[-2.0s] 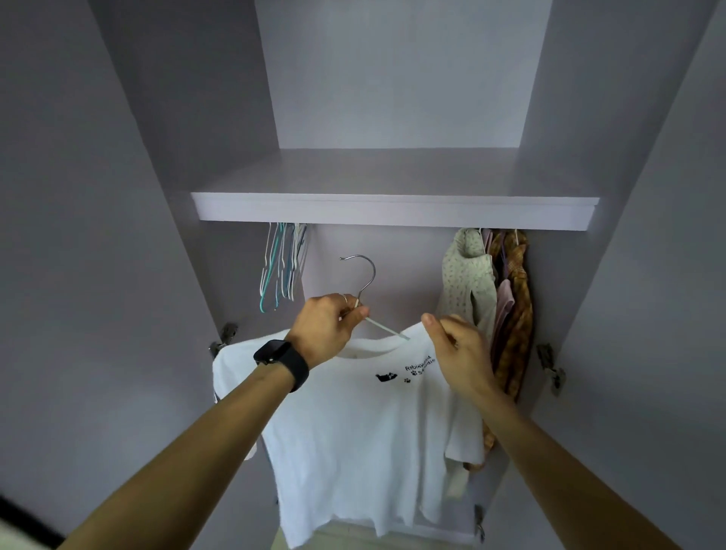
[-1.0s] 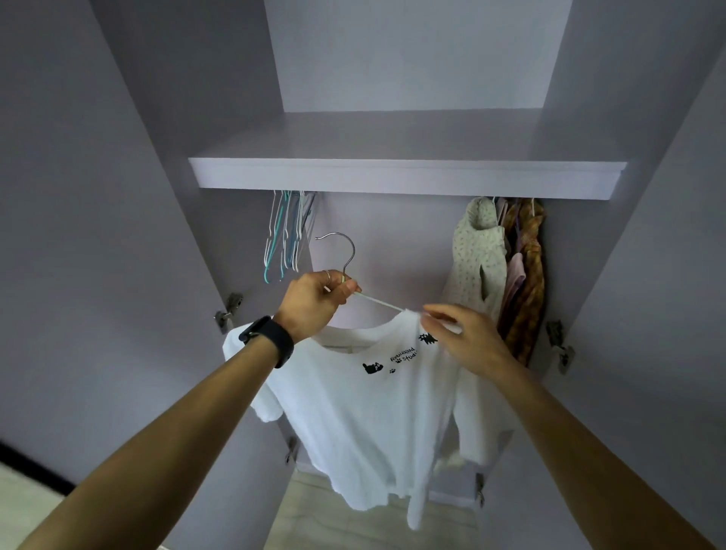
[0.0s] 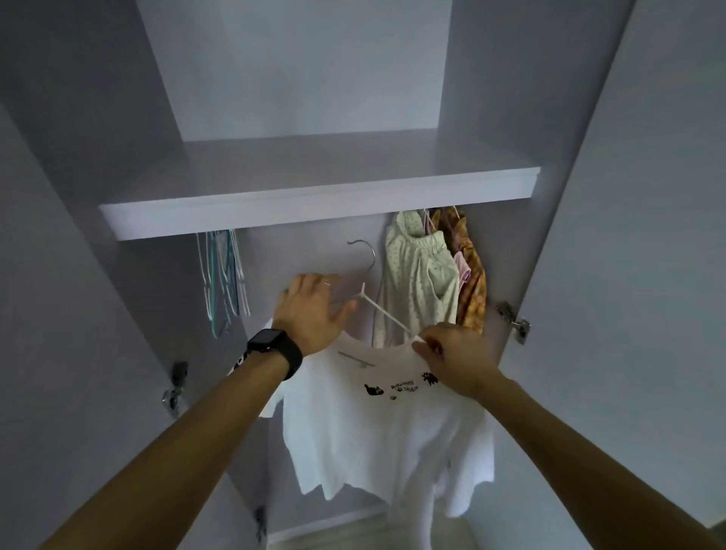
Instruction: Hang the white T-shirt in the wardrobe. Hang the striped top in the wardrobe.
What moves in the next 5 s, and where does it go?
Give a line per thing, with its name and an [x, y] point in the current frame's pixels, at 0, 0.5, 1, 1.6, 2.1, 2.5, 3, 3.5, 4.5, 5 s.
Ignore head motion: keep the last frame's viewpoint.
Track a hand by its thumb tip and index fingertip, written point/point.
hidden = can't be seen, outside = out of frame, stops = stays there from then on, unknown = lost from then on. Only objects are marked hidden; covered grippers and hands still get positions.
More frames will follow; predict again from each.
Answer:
white T-shirt with black print: [380, 425] [421, 372] [397, 305] [400, 307] [402, 299] stops
white hanger with metal hook: [363, 295] [383, 279] [401, 223] [403, 230] hidden hidden hidden hidden hidden hidden
left hand: [350, 300]/[336, 279] [334, 225]/[321, 185] [328, 218]/[323, 187] [329, 225]/[321, 188] [364, 258]/[346, 228] outside/[630, 547] outside unknown
right hand: [417, 341]/[432, 353] [414, 306]/[419, 311] [415, 253]/[419, 260] [415, 260]/[426, 254] [487, 325]/[482, 305] outside unknown

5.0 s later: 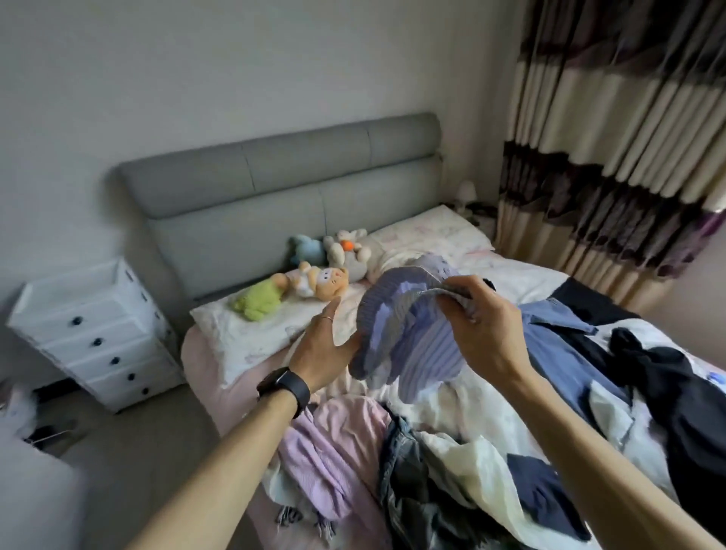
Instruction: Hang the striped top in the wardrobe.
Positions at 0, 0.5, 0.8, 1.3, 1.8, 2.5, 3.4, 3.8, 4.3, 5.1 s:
blue and white striped garment: [411, 329] outside outside hidden hidden hidden hidden hidden hidden hidden
left hand: [368, 332]/[345, 298] outside outside unknown
right hand: [440, 300]/[442, 289] [305, 507]/[302, 498] outside outside unknown

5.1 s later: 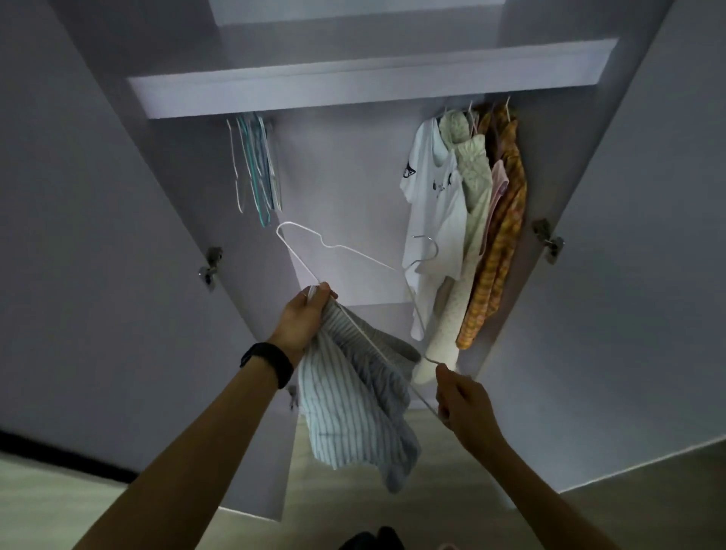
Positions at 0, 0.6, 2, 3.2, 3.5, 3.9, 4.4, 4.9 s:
blue and white striped garment: [357, 397] [374, 393] [321, 324] [331, 326] [357, 344] [368, 346] [438, 307] [422, 222]
white wire hanger: [380, 295] [408, 355] [385, 268] [343, 254] [342, 283] [364, 276] [396, 225] [412, 153]
left hand: [327, 282]/[337, 300] [379, 316]/[378, 335] [246, 263]/[244, 258] [331, 258]/[333, 265] [341, 269]/[343, 281] [364, 264]/[368, 274] [357, 225]/[346, 194] [344, 105]/[341, 55]
right hand: [437, 372]/[443, 405] [432, 332]/[414, 359] [399, 265]/[418, 281] [419, 274]/[422, 297] [428, 290]/[425, 294] [414, 311]/[406, 309] [435, 271]/[435, 279] [431, 191]/[436, 198]

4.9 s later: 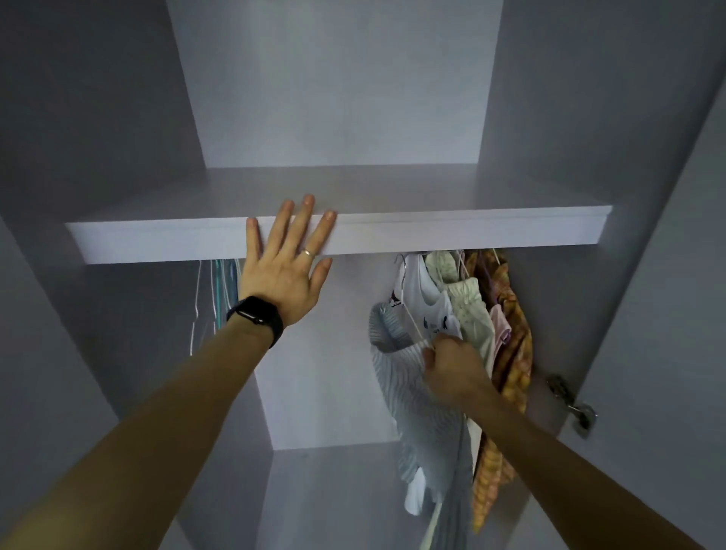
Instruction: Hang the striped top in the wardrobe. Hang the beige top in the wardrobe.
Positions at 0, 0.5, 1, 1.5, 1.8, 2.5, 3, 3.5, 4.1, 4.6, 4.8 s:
blue and white striped garment: [425, 414] [409, 373] [402, 350] [401, 325] stops
white wire hanger: [404, 304] [419, 281] [408, 270] [412, 260] stops
left hand: [326, 256]/[324, 209] [331, 254]/[326, 212] [332, 253]/[324, 212] [320, 280]/[318, 206] [413, 391]/[409, 326] unknown
right hand: [427, 346]/[433, 354] [441, 308]/[448, 318] [423, 295]/[433, 298] [433, 391]/[445, 364] outside/[603, 510] unknown

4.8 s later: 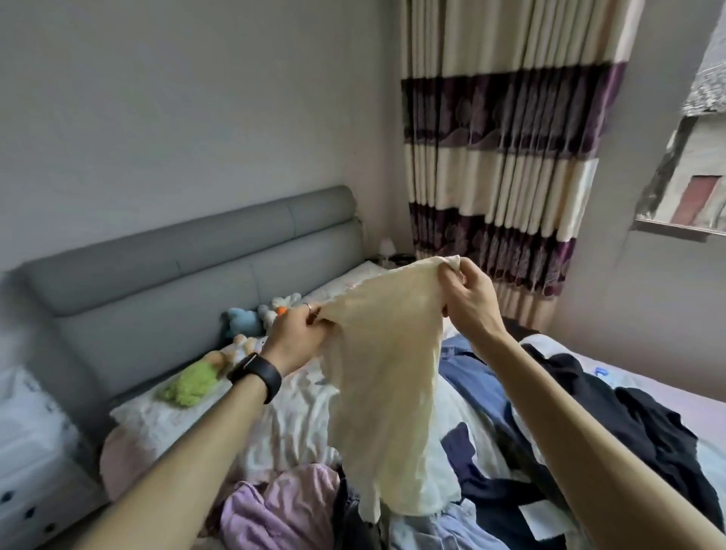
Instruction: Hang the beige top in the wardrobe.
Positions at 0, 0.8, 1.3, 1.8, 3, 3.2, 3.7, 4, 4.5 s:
beige top with brown bows: [388, 380] outside hidden hidden hidden hidden hidden hidden hidden
left hand: [335, 319]/[337, 325] outside unknown
right hand: [444, 265]/[443, 281] outside outside unknown

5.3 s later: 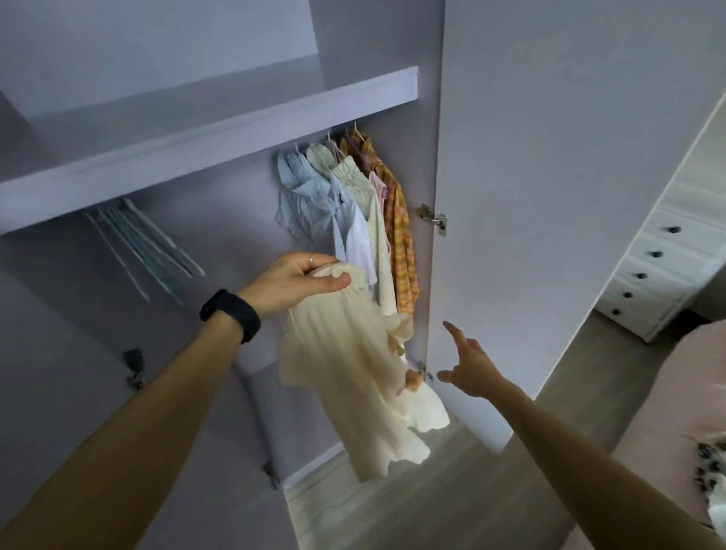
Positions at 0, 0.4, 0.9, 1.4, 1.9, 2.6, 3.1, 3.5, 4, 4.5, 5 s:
beige top with brown bows: [352, 369] [347, 394] [310, 424] [302, 424] [327, 433] [314, 415] [276, 361] [202, 367] [160, 398] [165, 402] [175, 407]
white wire hanger: [170, 240] [170, 240] [170, 240] [170, 240] [170, 240] [170, 240] [170, 240] [170, 240] [155, 240] [158, 234] [213, 229]
left hand: [350, 277]/[348, 279] [310, 296]/[309, 300] [187, 370]/[182, 379] [178, 374]/[176, 381] [187, 374]/[187, 385] [278, 334]/[271, 323] [190, 291]/[183, 296] [100, 309]/[88, 312] [56, 336]/[32, 315] [62, 334]/[36, 313] [65, 340]/[52, 320]
right hand: [436, 375]/[446, 323] [400, 354]/[397, 342] [378, 345]/[383, 338] [367, 344]/[377, 340] [377, 325]/[374, 322] [282, 337]/[279, 332] [262, 266]/[259, 262] [219, 255]/[216, 242] [182, 274]/[184, 275] [176, 246]/[182, 259] [244, 230]/[251, 248]

